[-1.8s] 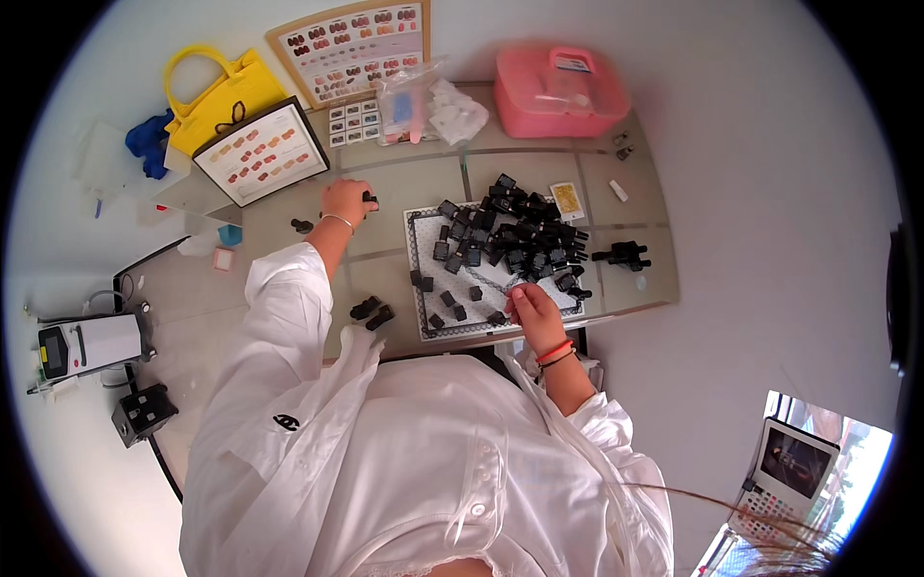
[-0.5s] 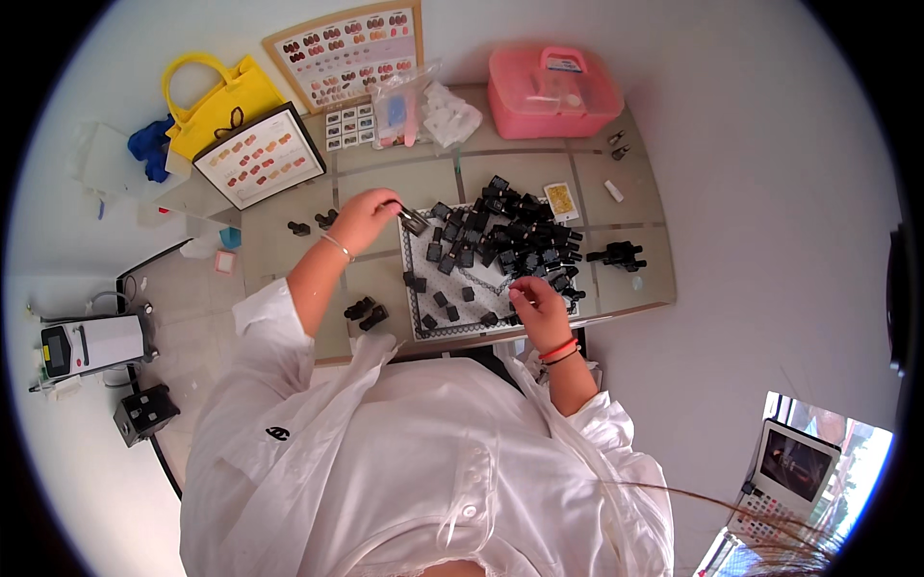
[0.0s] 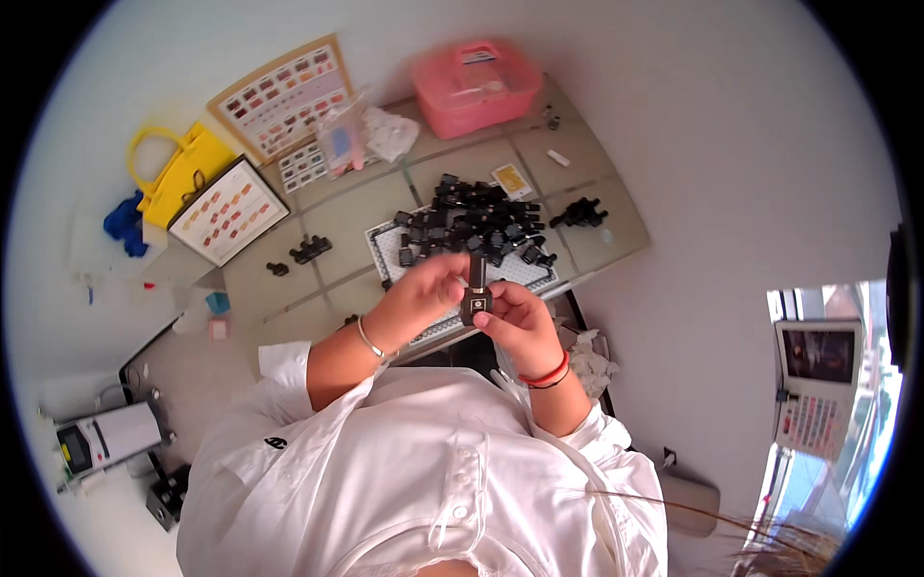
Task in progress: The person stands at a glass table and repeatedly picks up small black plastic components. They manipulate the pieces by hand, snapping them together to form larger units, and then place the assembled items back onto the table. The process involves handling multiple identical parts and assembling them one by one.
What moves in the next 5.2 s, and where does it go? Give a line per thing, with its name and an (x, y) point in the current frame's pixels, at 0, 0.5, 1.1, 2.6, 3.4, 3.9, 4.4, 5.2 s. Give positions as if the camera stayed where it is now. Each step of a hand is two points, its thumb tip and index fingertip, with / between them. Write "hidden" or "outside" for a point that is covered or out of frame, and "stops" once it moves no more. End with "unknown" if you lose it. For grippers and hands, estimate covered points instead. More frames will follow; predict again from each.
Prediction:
black nail polish bottle: (476, 296) (569, 411) (638, 524) (673, 522) (671, 525) (671, 524) stops
left hand: (460, 288)/(481, 272) (560, 414)/(572, 399) (658, 518)/(635, 528) (671, 529)/(660, 523) (673, 530)/(657, 526) (669, 527)/(655, 525) stops
right hand: (477, 319)/(477, 298) (578, 407)/(583, 406) (653, 518)/(644, 522) (676, 536)/(683, 532) (673, 538)/(682, 533) (674, 537)/(684, 533) (672, 531)/(675, 529) (668, 533)/(680, 529)

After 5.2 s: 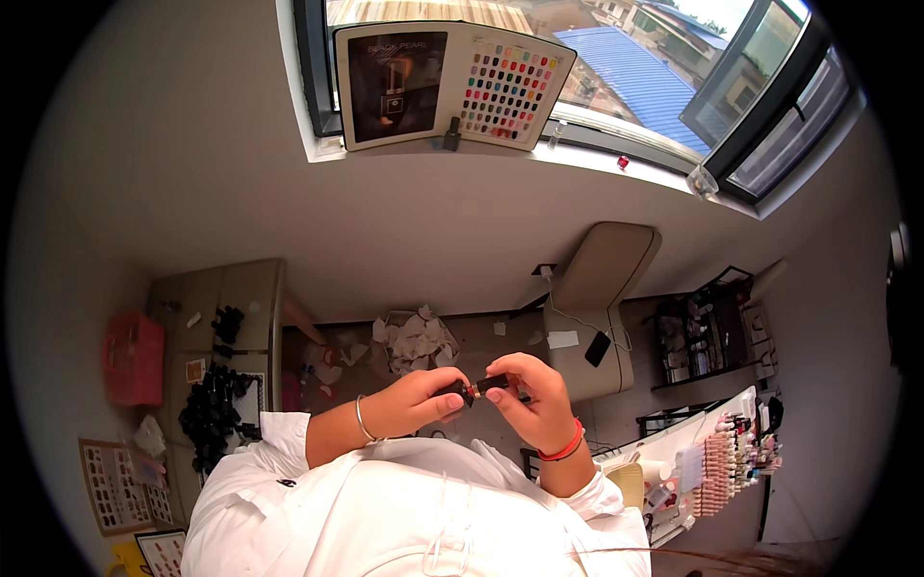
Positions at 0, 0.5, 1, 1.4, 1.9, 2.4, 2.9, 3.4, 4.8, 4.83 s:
black nail polish bottle: (462, 391) (464, 389) (462, 392) (463, 394) (462, 397) (465, 401) (469, 400) (459, 399) (279, 492) (273, 494)
left hand: (463, 400)/(465, 401) (458, 380)/(475, 395) (454, 379)/(475, 395) (453, 381)/(473, 395) (460, 389)/(467, 399) (462, 393)/(468, 407) (463, 390)/(475, 400) (443, 385)/(474, 413) (256, 480)/(301, 501) (251, 483)/(294, 504)
right hand: (492, 392)/(495, 373) (508, 373)/(509, 345) (513, 375)/(514, 348) (492, 386)/(491, 365) (490, 382)/(501, 384) (482, 396)/(485, 386) (487, 389)/(484, 378) (466, 360)/(458, 381) (256, 463)/(280, 485) (251, 465)/(275, 487)

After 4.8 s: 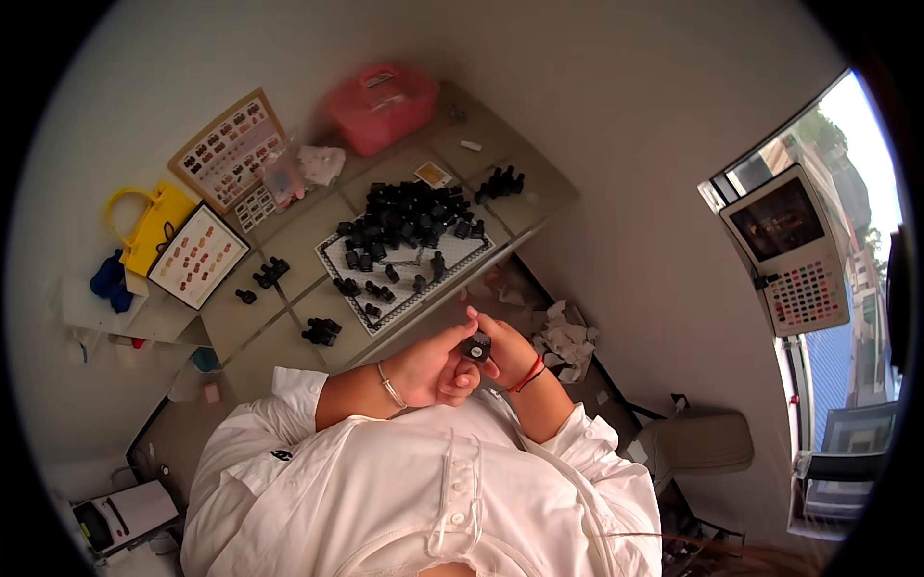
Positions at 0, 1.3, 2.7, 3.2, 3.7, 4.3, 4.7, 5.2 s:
black nail polish bottle: (476, 348) (320, 298) (324, 310) stops
black nail polish bottle: hidden hidden hidden (375, 251) (325, 252) (318, 264) (307, 275) (289, 344)
left hand: (472, 321)/(491, 376) (326, 310)/(317, 297) (324, 316)/(318, 313) (315, 289)/(310, 277) (340, 281)/(334, 253) (333, 285)/(334, 261) (310, 293)/(307, 282) (293, 347)/(287, 348)
right hand: (474, 305)/(464, 339) (329, 296)/(327, 281) (390, 262)/(382, 264) (390, 259)/(375, 249) (336, 268)/(334, 245) (316, 284)/(327, 254) (342, 263)/(349, 245) (386, 268)/(377, 256)

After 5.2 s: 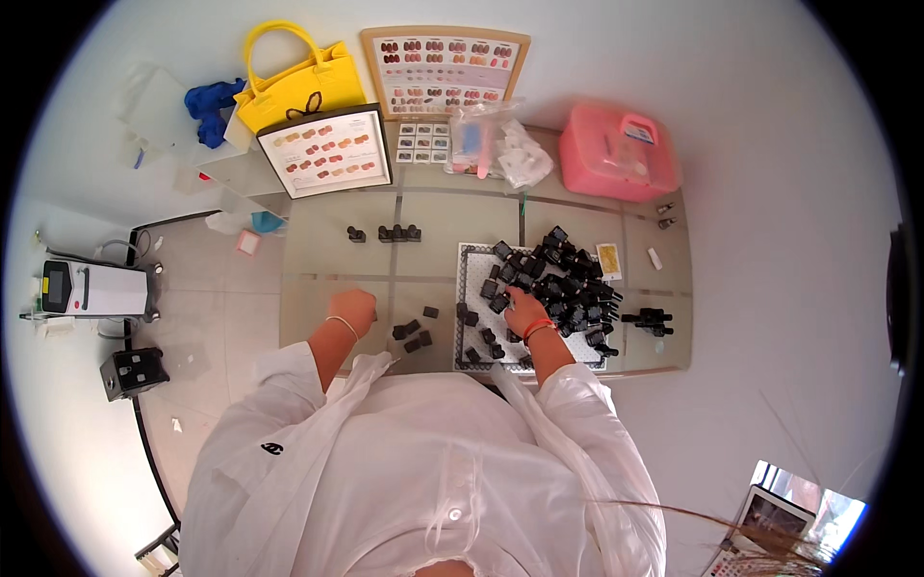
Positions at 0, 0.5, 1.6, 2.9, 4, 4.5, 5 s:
black nail polish bottle: hidden (511, 297) (476, 307) (517, 308) (506, 309) (502, 302) (506, 301)
black nail polish bottle: (384, 234) (384, 234) (384, 234) (394, 265) (395, 310) (396, 318) (399, 323)
black nail polish bottle: (397, 232) (397, 232) (397, 232) (408, 254) (422, 304) (423, 315) (427, 323)
left hand: (372, 316)/(364, 311) (375, 326)/(368, 317) (478, 293)/(486, 303) (385, 245)/(391, 241) (407, 288)/(420, 289) (411, 294)/(423, 301) (418, 301)/(426, 309)
right hand: (508, 310)/(507, 289) (505, 303)/(506, 293) (489, 300)/(485, 283) (511, 306)/(511, 307) (511, 310)/(519, 306) (514, 307)/(511, 306) (510, 307)/(512, 303)

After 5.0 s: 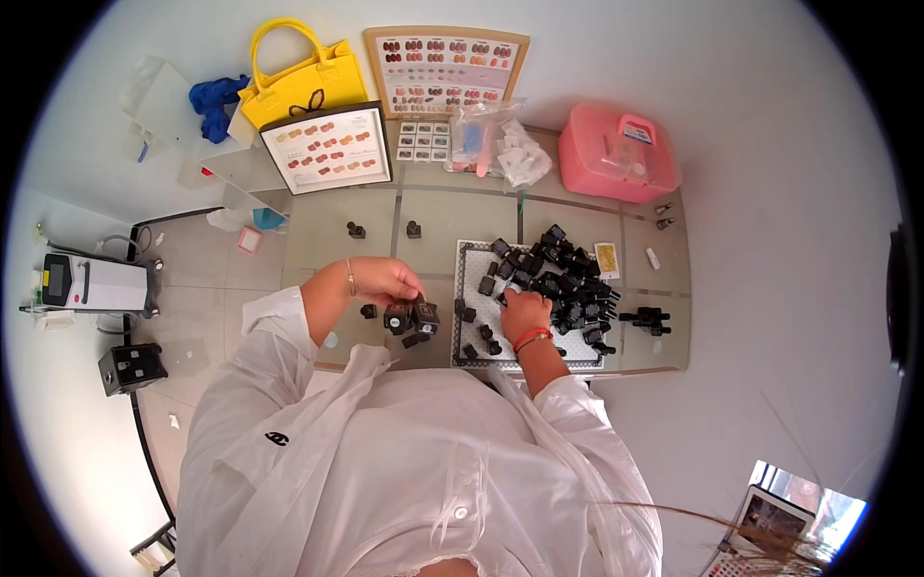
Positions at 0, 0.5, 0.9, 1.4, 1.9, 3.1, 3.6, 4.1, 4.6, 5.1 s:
black nail polish bottle: (397, 317) (413, 324) (421, 327) (392, 265) (396, 276) (423, 249) stops
black nail polish bottle: (424, 317) (440, 332) (451, 336) (497, 305) (513, 339) (602, 504) (589, 563) outside outside outside
left hand: (416, 296)/(424, 304) (432, 303)/(432, 313) (445, 305)/(441, 314) (393, 255)/(392, 248) (396, 272)/(395, 267) outside outside outside/(602, 572) outside outside
right hand: (508, 305)/(510, 300) (444, 312)/(444, 326) (459, 316)/(444, 325) (515, 295)/(502, 309) (535, 326)/(526, 313) (602, 483)/(603, 477) (591, 541)/(593, 533) outside outside outside

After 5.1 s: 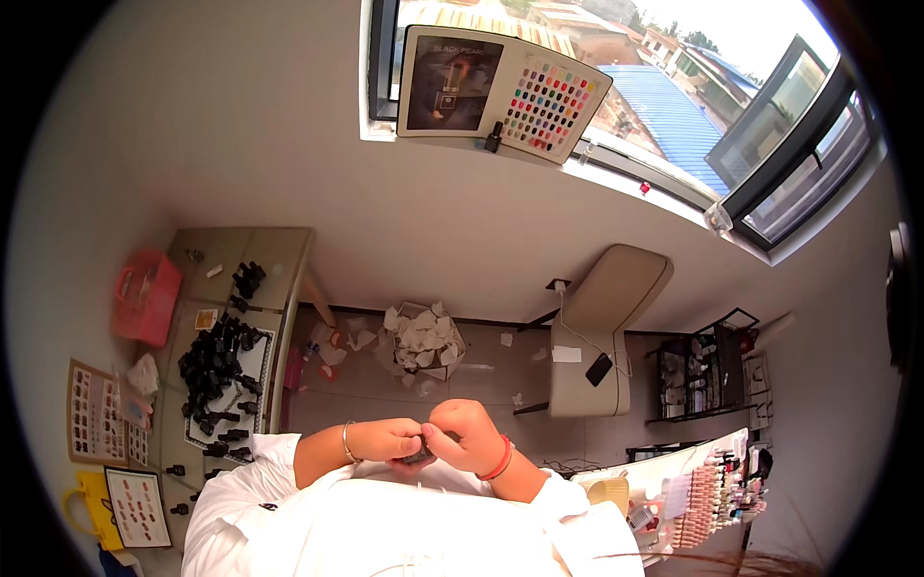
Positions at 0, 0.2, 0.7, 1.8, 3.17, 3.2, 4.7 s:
black nail polish bottle: (417, 452) (417, 431) (410, 423) (403, 415) (274, 486) (268, 487) (196, 491)
left hand: (417, 445)/(419, 461) (410, 447)/(420, 449) (415, 447)/(422, 430) (398, 436)/(413, 431) (292, 488)/(299, 498) (285, 486)/(290, 493) (184, 496)/(188, 488)
right hand: (428, 428)/(438, 434) (430, 436)/(440, 422) (443, 416)/(442, 406) (455, 401)/(435, 394) (255, 471)/(270, 455) (247, 469)/(264, 456) (249, 393)/(245, 387)

